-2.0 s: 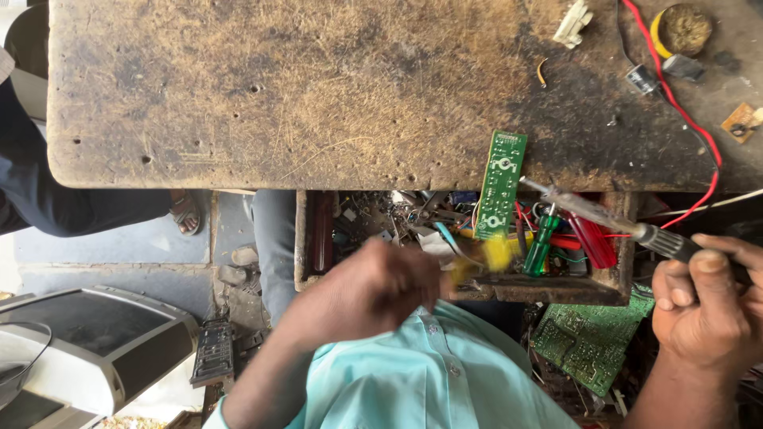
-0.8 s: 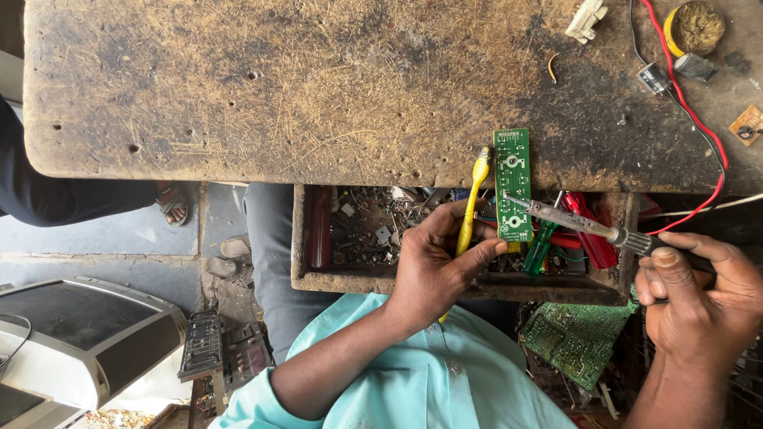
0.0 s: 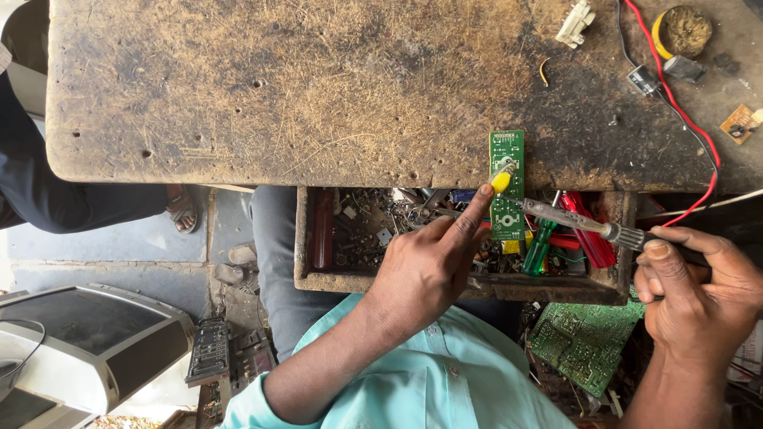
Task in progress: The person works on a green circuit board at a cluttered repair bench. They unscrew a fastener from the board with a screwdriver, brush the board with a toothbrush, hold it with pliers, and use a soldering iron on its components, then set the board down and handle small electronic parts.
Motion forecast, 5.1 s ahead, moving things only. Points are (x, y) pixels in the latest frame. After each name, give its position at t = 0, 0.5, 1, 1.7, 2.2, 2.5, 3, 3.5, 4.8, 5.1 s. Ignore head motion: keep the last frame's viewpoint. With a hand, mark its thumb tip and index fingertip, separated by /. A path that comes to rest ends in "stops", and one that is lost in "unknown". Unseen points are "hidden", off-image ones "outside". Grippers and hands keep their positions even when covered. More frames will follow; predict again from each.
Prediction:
soldering iron: (614, 232) (720, 219) (648, 225) (645, 218) (640, 204) (633, 205) (613, 209) (743, 188) (642, 220) (641, 222)
yellow toothbrush: (500, 184) (499, 195) (489, 261) (471, 218) (472, 216) (474, 206) (498, 175) (493, 164) (469, 218) (470, 216)
left hand: (474, 251)/(480, 188) (468, 264)/(480, 239) (470, 293)/(485, 257) (505, 244)/(491, 201) (506, 240)/(489, 197) (482, 245)/(452, 185) (482, 248)/(488, 179) (463, 244)/(500, 188) (511, 241)/(491, 200) (513, 241)/(491, 198)
right hand: (655, 241)/(664, 235) outside/(736, 286) (715, 242)/(713, 240) (710, 228)/(710, 222) (696, 207)/(699, 196) (683, 210)/(688, 202) (661, 215)/(662, 211) outside (704, 230)/(708, 226) (692, 238)/(705, 231)

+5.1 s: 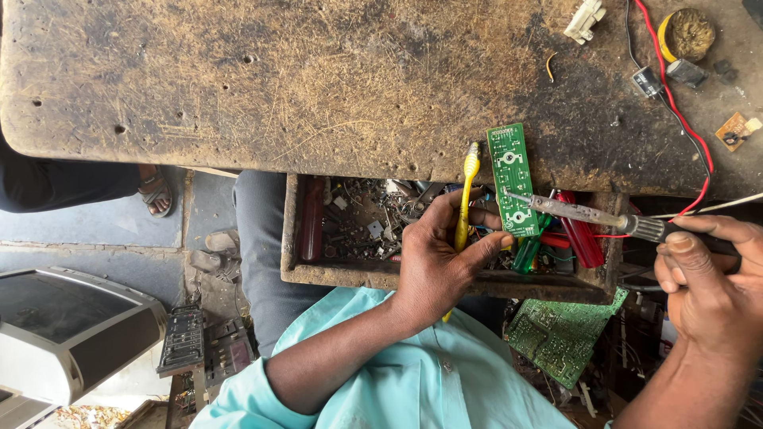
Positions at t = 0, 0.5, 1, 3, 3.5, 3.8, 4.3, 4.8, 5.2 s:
soldering iron: (627, 224) (627, 225) (637, 231) hidden outside outside outside outside outside
yellow toothbrush: (464, 212) (465, 211) (493, 167) (462, 216) (450, 225) stops
green-handled screwdriver: (529, 247) (529, 247) (529, 247) (529, 247) (529, 247) (529, 247) (529, 247) (529, 247) (538, 223)
left hand: (505, 239)/(485, 195) (494, 233)/(468, 182) (470, 231)/(469, 164) (418, 257)/(460, 209) (426, 254)/(436, 209) (448, 254)/(445, 207) (408, 239)/(422, 188) (482, 245)/(428, 142) (510, 265)/(512, 58)
right hand: (675, 242)/(688, 235) (672, 237)/(684, 230) (658, 233)/(666, 226) unknown

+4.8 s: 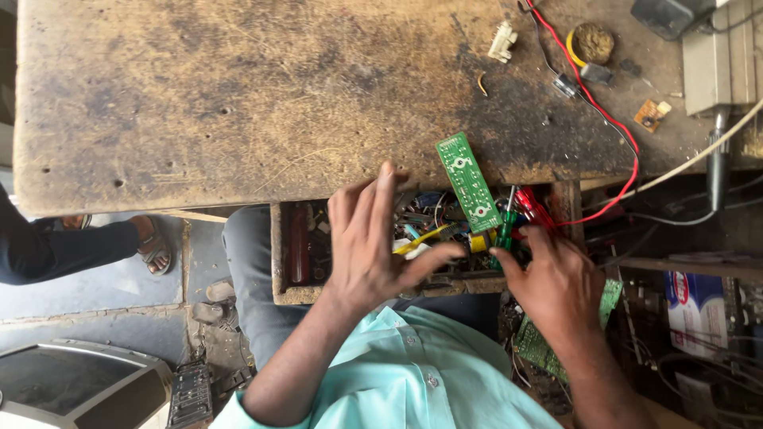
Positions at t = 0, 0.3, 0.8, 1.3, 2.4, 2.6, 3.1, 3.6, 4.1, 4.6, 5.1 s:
green-handled screwdriver: (505, 229) (509, 225) (661, 246) (709, 146) (643, 125) (629, 147) (622, 156) (613, 168) (630, 151) (631, 152) (648, 133)
left hand: (456, 249)/(388, 162) (483, 263)/(446, 84) (481, 244)/(464, 99) (469, 257)/(469, 103) (470, 252)/(472, 113) (476, 255)/(469, 111) (470, 251)/(473, 116) (471, 245)/(475, 119) (467, 243)/(470, 132) (465, 242)/(467, 148) (463, 242)/(471, 150)
right hand: (499, 249)/(524, 231) (498, 248)/(526, 222) (675, 252)/(680, 251) (749, 169)/(709, 154) (635, 133)/(647, 123) (599, 158)/(633, 143) (613, 172)/(642, 144) (608, 176)/(616, 149) (630, 162)/(634, 140) (631, 161)/(651, 129) (645, 161)/(650, 136)

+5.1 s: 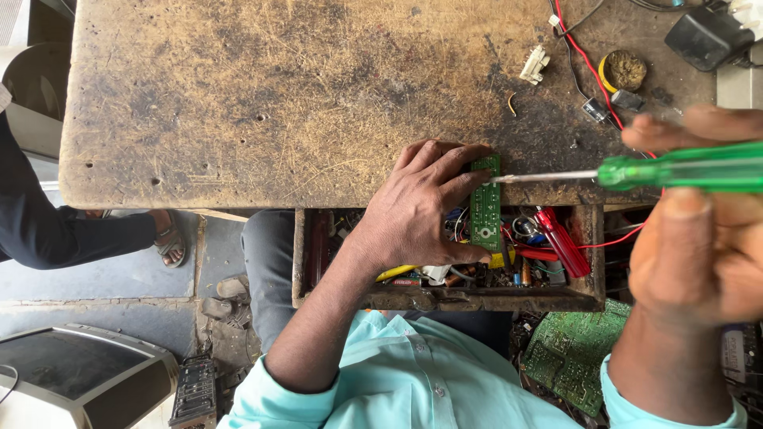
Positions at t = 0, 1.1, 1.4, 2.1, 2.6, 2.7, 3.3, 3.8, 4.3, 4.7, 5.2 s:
narrow green circuit board: (485, 203) (487, 203) (486, 204) (487, 208) (487, 206) (485, 206) (500, 200) (536, 211) (528, 211) (519, 219) (508, 226)
green-handled screwdriver: (685, 169) (746, 242) (636, 268) (506, 268) stops
small metal screw: (492, 179) hidden hidden hidden hidden hidden (550, 99) stops
left hand: (483, 260)/(497, 170) (484, 258)/(493, 171) (484, 258)/(492, 172) (486, 259)/(492, 153) (482, 260)/(494, 137) (479, 260)/(494, 137) (506, 269)/(505, 163) (525, 264)/(521, 217) (514, 243)/(524, 222) (513, 254)/(514, 221) (505, 260)/(500, 219)
right hand: (678, 194)/(685, 169) (708, 247)/(752, 241) (620, 271)/(691, 270) (491, 188)/(503, 174) (534, 150)/(540, 149) (555, 143)/(563, 131) (503, 227)/(507, 194) (541, 233)/(523, 211) (530, 238)/(519, 212) (528, 245)/(511, 218) (527, 244)/(519, 215)

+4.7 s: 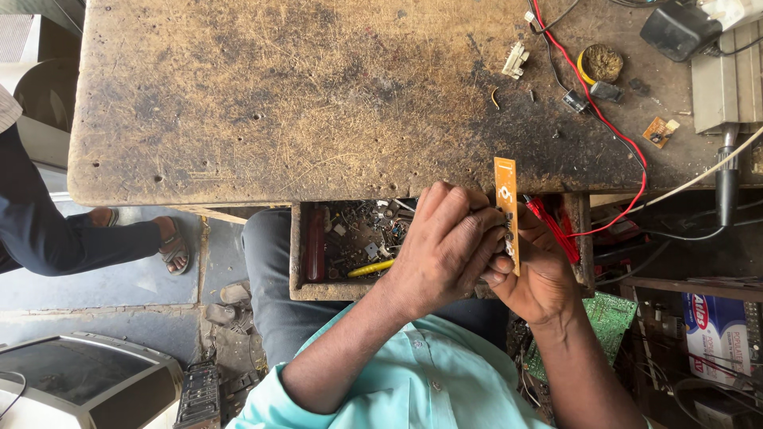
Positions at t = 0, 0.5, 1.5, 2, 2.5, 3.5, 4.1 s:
narrow green circuit board: (508, 212) (498, 219) (502, 213) (494, 218) (489, 219) (498, 204) (495, 206)
left hand: (502, 246)/(501, 212) (495, 253)/(489, 211) (481, 232)/(481, 222) (479, 234)/(472, 217) (480, 233)/(470, 218) (481, 231)/(487, 209) (469, 230)/(486, 202)
right hand: (519, 239)/(502, 214) (518, 238)/(510, 210) (513, 236)/(526, 219) (512, 242)/(527, 224) (510, 242)/(519, 230) (497, 254)/(504, 217) (486, 259)/(526, 221)

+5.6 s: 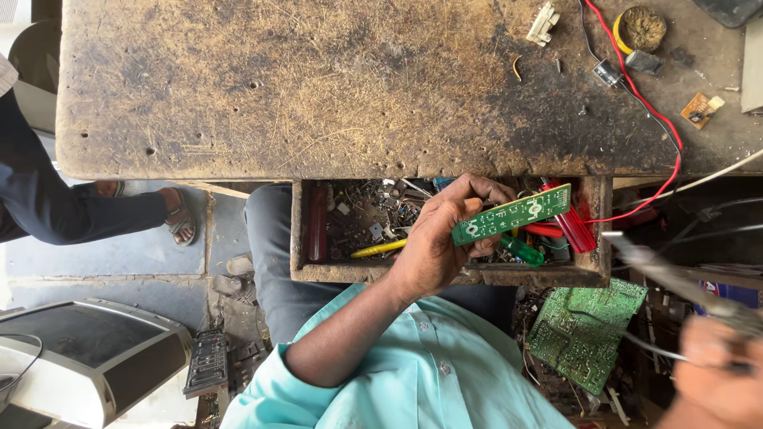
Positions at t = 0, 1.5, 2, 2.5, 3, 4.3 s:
narrow green circuit board: (513, 214) (507, 215) (507, 215) (506, 216) (506, 213) (518, 188)
soldering iron: (719, 306) (592, 266) (584, 268) (581, 269) (579, 270) (620, 282)
left hand: (464, 195)/(502, 199) (475, 210)/(498, 209) (477, 217)/(490, 216) (474, 219)/(484, 218) (469, 220)/(478, 219) (475, 213)/(492, 192)
right hand: (722, 329)/(708, 316) (628, 291)/(628, 283) (623, 292)/(621, 280) (619, 293)/(616, 281) (614, 293)/(613, 281) (654, 310)/(654, 298)

